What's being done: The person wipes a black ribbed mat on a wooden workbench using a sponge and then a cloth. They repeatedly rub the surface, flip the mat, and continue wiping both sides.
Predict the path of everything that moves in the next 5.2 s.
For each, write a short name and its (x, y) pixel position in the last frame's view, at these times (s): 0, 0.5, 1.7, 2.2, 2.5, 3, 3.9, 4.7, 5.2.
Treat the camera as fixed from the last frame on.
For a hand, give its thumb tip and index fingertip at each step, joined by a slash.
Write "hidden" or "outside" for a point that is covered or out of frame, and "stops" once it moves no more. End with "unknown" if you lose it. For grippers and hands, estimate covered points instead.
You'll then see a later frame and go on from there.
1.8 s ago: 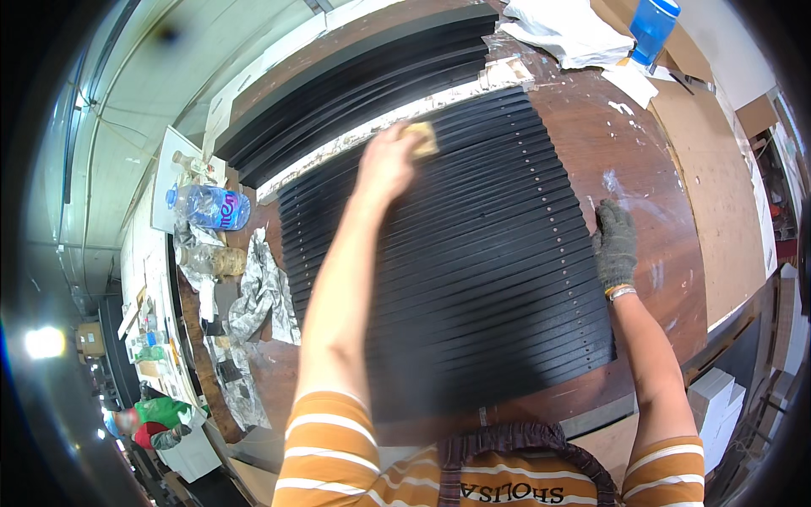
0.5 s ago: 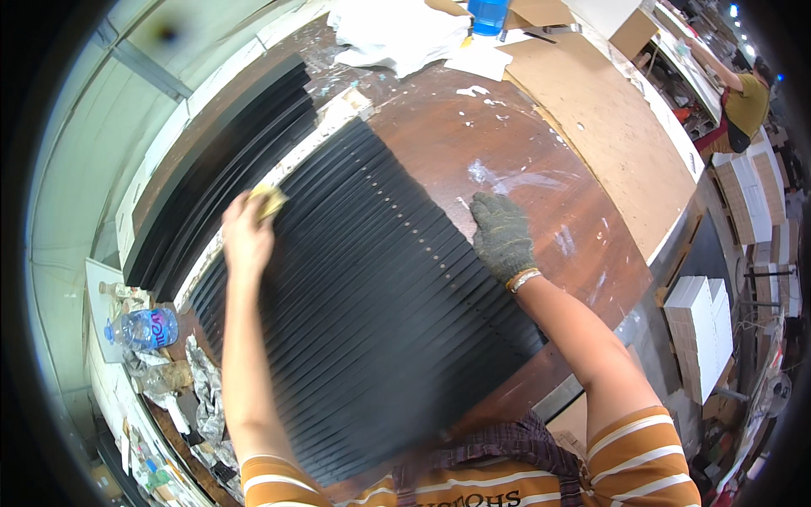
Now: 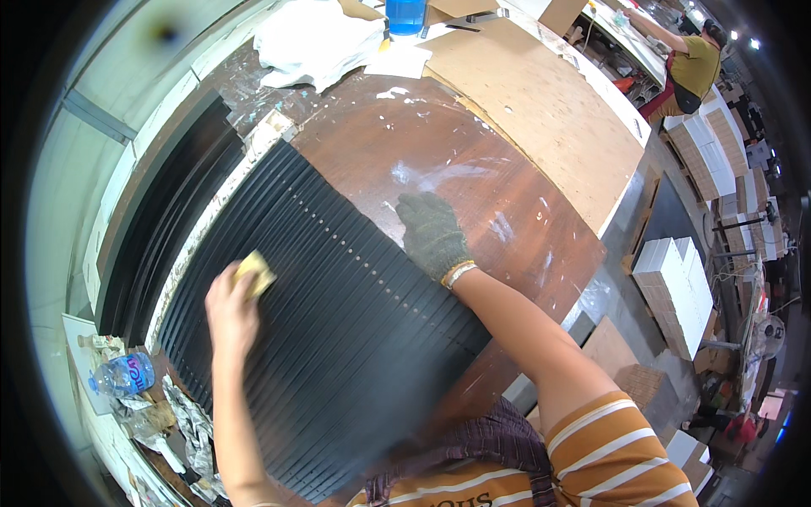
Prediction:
yellow sponge: (255, 273) (194, 342) (226, 323) (260, 259) (205, 244) (305, 166) (240, 261) (197, 425) (211, 374)
left hand: (249, 298)/(251, 274) (200, 363)/(188, 345) (218, 340)/(226, 321) (241, 292)/(260, 274) (207, 263)/(220, 239) (282, 191)/(305, 170) (226, 291)/(232, 269) (199, 426)/(188, 417) (214, 391)/(213, 375)
right hand: (413, 229)/(401, 208) (421, 218)/(409, 198) (415, 218)/(403, 199) (415, 222)/(405, 205) (410, 226)/(401, 207) (412, 228)/(401, 208) (415, 222)/(404, 201) (425, 207)/(415, 191) (429, 203)/(419, 187)

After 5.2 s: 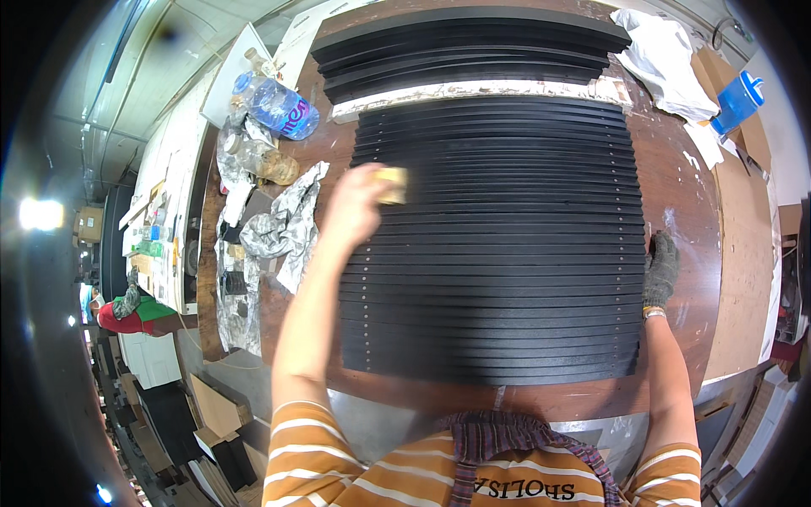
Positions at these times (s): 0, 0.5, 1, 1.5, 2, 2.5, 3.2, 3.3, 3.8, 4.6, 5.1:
yellow sponge: (392, 185) (324, 160) (388, 141) (361, 116) (513, 144) (509, 154) hidden hidden hidden hidden hidden
left hand: (376, 200)/(393, 188) (315, 173)/(328, 155) (368, 153)/(387, 141) (356, 129)/(371, 112) (490, 152)/(509, 144) (488, 170)/(501, 153) (342, 214)/(344, 197) (376, 194)/(378, 183) (598, 178)/(604, 169) (549, 165)/(546, 156) (471, 187)/(472, 176)
right hand: (652, 252)/(656, 235) (653, 256)/(658, 237) (655, 260)/(660, 239) (651, 258)/(657, 239) (648, 260)/(654, 238) (648, 254)/(652, 237) (623, 240)/(631, 219) (618, 235)/(627, 216) (616, 224)/(622, 213) (629, 313)/(637, 306) (624, 348)/(639, 337)

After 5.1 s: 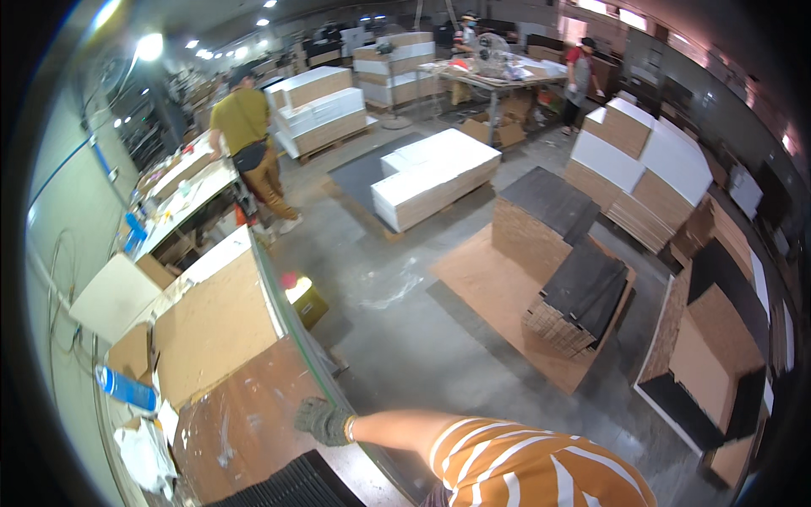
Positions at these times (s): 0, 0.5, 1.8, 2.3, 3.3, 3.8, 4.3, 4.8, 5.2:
right hand: (315, 432)/(300, 424) (319, 428)/(303, 423) (316, 403)/(299, 397) (318, 403)/(301, 398) (318, 421)/(301, 415) (314, 420)/(299, 414) (316, 408)/(300, 403) (315, 402)/(299, 396) (314, 402)/(298, 396)

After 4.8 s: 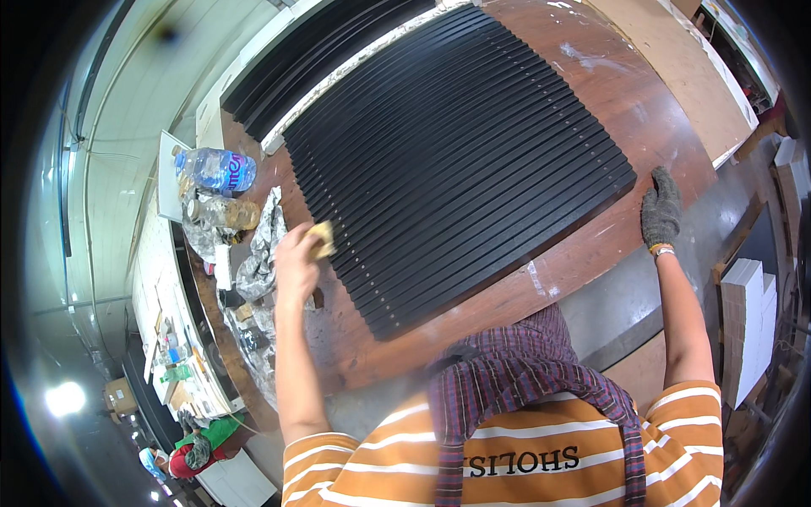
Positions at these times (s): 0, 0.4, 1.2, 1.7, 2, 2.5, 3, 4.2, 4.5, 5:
yellow sponge: (321, 240) (409, 204) (305, 233) (333, 179) (267, 184) (273, 134) (481, 11) (274, 142) (305, 113) (347, 86)
left hand: (311, 253)/(319, 237) (382, 216)/(399, 203) (306, 252)/(310, 232) (325, 202)/(332, 183) (275, 191)/(278, 178) (273, 151)/(277, 135) (470, 18)/(481, 9) (269, 155)/(274, 144) (299, 135)/(304, 116) (333, 110)/(348, 92)
right hand: (652, 191)/(657, 172) (653, 189)/(658, 171) (657, 192)/(662, 173) (661, 196)/(665, 177) (660, 202)/(664, 181) (659, 209)/(664, 189) stops

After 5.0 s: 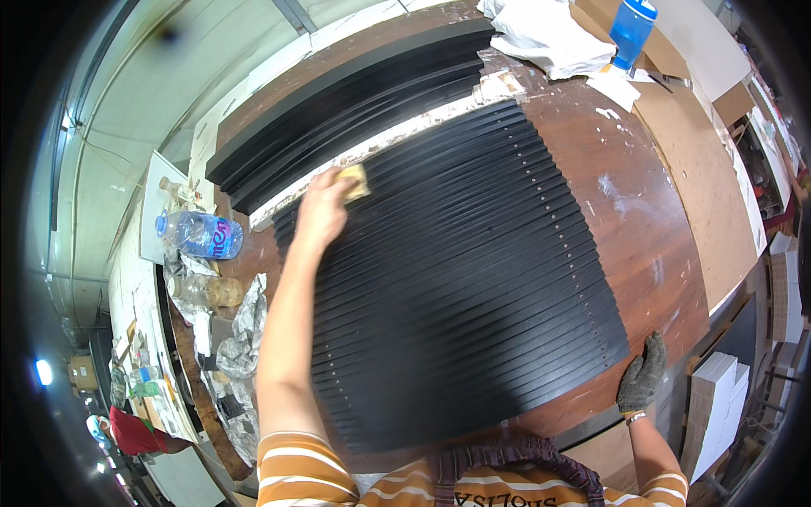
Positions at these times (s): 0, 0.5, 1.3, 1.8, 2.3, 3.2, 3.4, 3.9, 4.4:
yellow sponge: (352, 183) (349, 193) (259, 331) (237, 417) (253, 427) stops
stained gray-white cloth: (246, 337) (246, 337) (246, 337) (246, 337) (251, 353) (521, 350) (544, 366) (557, 380) (493, 426)
left hand: (333, 200)/(352, 181) (330, 213)/(346, 192) (265, 340)/(259, 323) (253, 417)/(240, 415) (266, 347)/(237, 332) (515, 333)/(516, 301) (514, 357)/(527, 336) (533, 387)/(545, 369) (463, 416)/(459, 407)
right hand: (640, 357)/(650, 338) (640, 355)/(650, 337) (646, 344)/(656, 324) (652, 326)/(662, 308) (648, 330)/(658, 311) (587, 356)/(607, 292) stops

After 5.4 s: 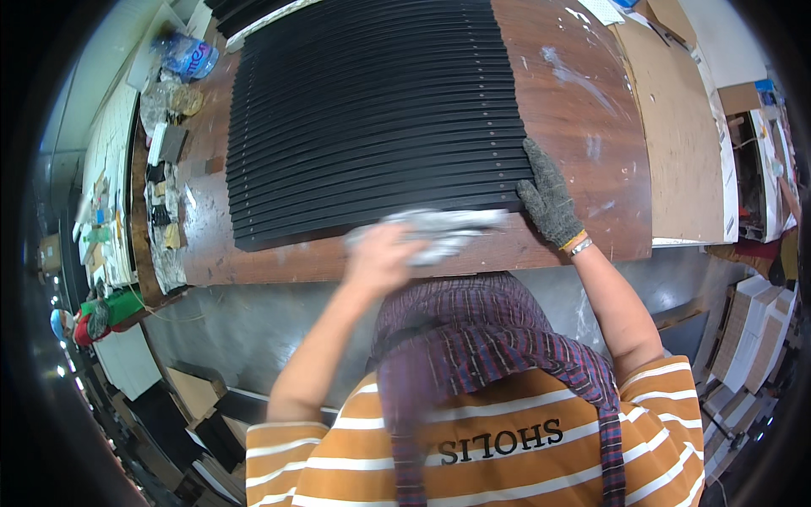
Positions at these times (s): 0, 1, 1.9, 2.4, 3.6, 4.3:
stained gray-white cloth: (428, 233) (460, 139) (325, 157) (311, 124) (241, 216) (218, 177)
left hand: (400, 259)/(421, 249) (477, 191)/(491, 161) (368, 177)/(373, 142) (325, 133)/(324, 105) (215, 224)/(206, 219) (233, 178)/(224, 165)

